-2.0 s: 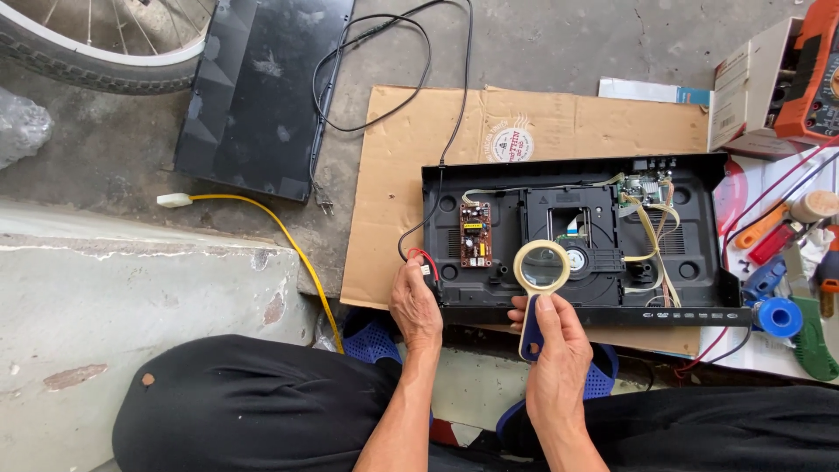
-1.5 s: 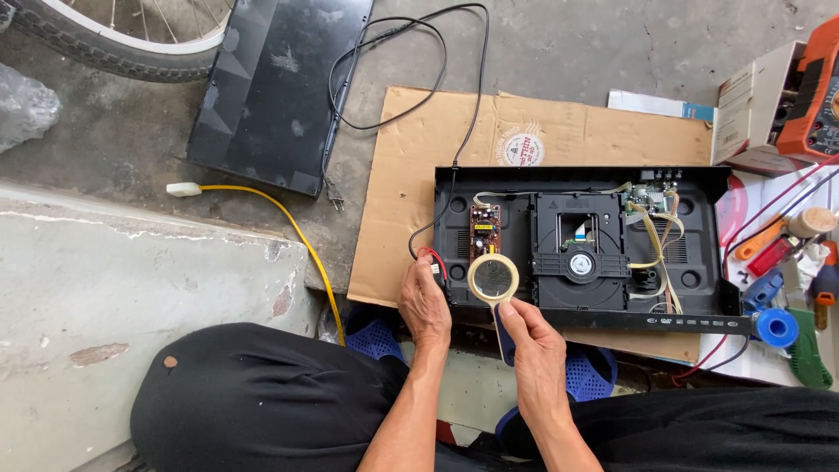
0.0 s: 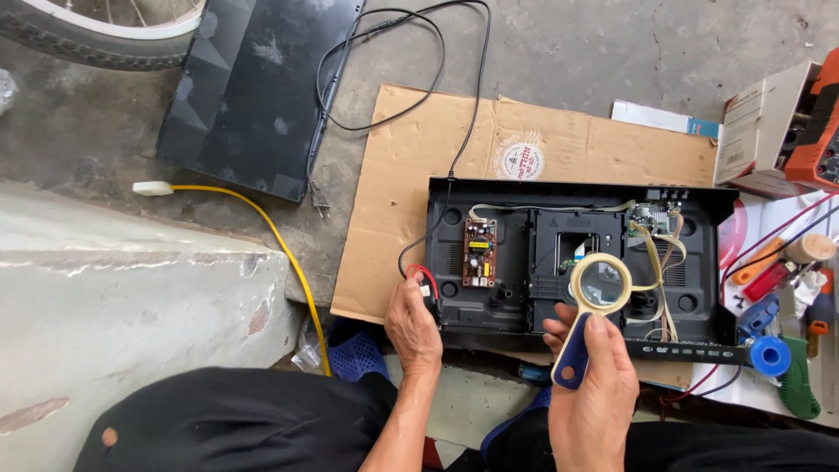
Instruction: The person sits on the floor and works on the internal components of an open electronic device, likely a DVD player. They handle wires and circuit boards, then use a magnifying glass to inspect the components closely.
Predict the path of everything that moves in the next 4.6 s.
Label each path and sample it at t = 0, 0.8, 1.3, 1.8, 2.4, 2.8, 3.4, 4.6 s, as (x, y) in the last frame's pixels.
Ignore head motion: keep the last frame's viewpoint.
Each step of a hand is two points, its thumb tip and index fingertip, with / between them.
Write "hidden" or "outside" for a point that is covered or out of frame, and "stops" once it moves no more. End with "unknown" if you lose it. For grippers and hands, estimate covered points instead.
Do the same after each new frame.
magnifying glass with cream rim and blue handle: (591, 308) (548, 295) (526, 304) (507, 317) (505, 317) stops
right hand: (596, 319)/(580, 307) (554, 299)/(541, 296) (533, 310)/(517, 299) (515, 324)/(498, 311) (512, 325)/(497, 310) (510, 327)/(495, 311) stops

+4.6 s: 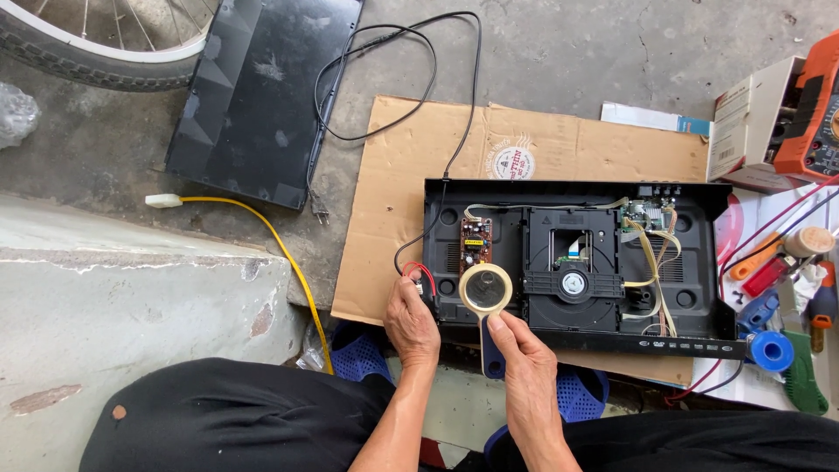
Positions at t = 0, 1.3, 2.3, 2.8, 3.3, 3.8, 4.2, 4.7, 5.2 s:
magnifying glass with cream rim and blue handle: (488, 312) (534, 315) (529, 315) stops
right hand: (492, 320)/(483, 304) (531, 318)/(525, 311) (526, 317)/(522, 312) stops

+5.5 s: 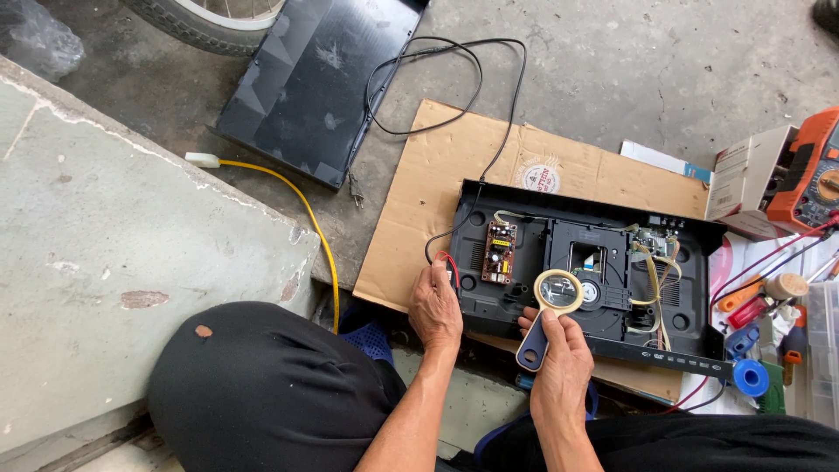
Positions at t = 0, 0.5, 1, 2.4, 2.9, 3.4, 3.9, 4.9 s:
magnifying glass with cream rim and blue handle: (551, 311) (550, 311) (549, 311) (554, 311) (586, 343) (673, 397) (643, 383) (603, 167)
red wires with white connector: (448, 262) (449, 262) (449, 262) (455, 268) (464, 270) (474, 274) (472, 261) (472, 261)
left hand: (438, 261)/(449, 283) (437, 264)/(449, 281) (437, 264)/(448, 280) (442, 267)/(453, 277) (446, 275)/(425, 264) (480, 296)/(484, 280) (453, 302)/(461, 286) (493, 229)/(495, 219)
right hand: (549, 311)/(542, 307) (549, 311)/(542, 307) (548, 310)/(541, 306) (552, 310)/(540, 310) (584, 337)/(570, 335) (666, 391)/(649, 375) (641, 380)/(623, 361) (601, 175)/(598, 172)

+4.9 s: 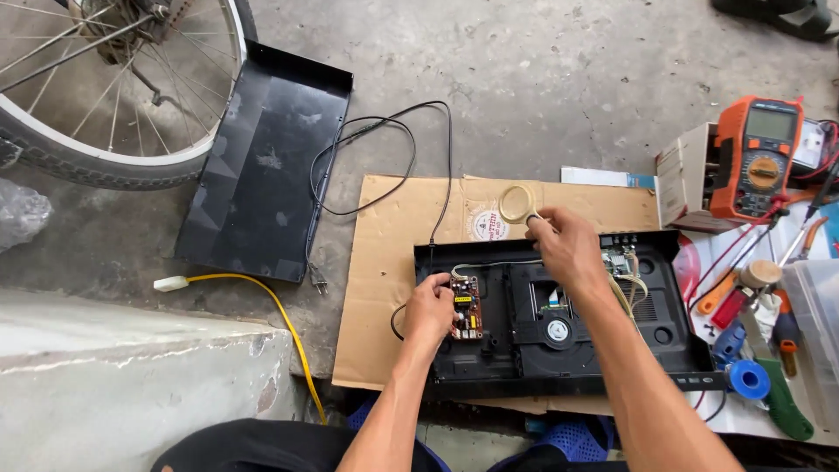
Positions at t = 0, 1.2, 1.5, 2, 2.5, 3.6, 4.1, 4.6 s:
magnifying glass with cream rim and blue handle: (532, 214) (513, 205) stops
left hand: (448, 292)/(451, 278) (457, 271)/(456, 284) (464, 273)/(463, 276) (465, 280)/(462, 278) (464, 280)/(457, 281) (463, 259)/(466, 266) (447, 263)/(446, 261) (430, 268)/(432, 257)
right hand: (533, 221)/(533, 216) (777, 370)/(765, 345) (753, 356)/(737, 343) (739, 355)/(724, 347) (731, 357)/(716, 348) (739, 360)/(724, 352) (746, 377)/(736, 355) unknown

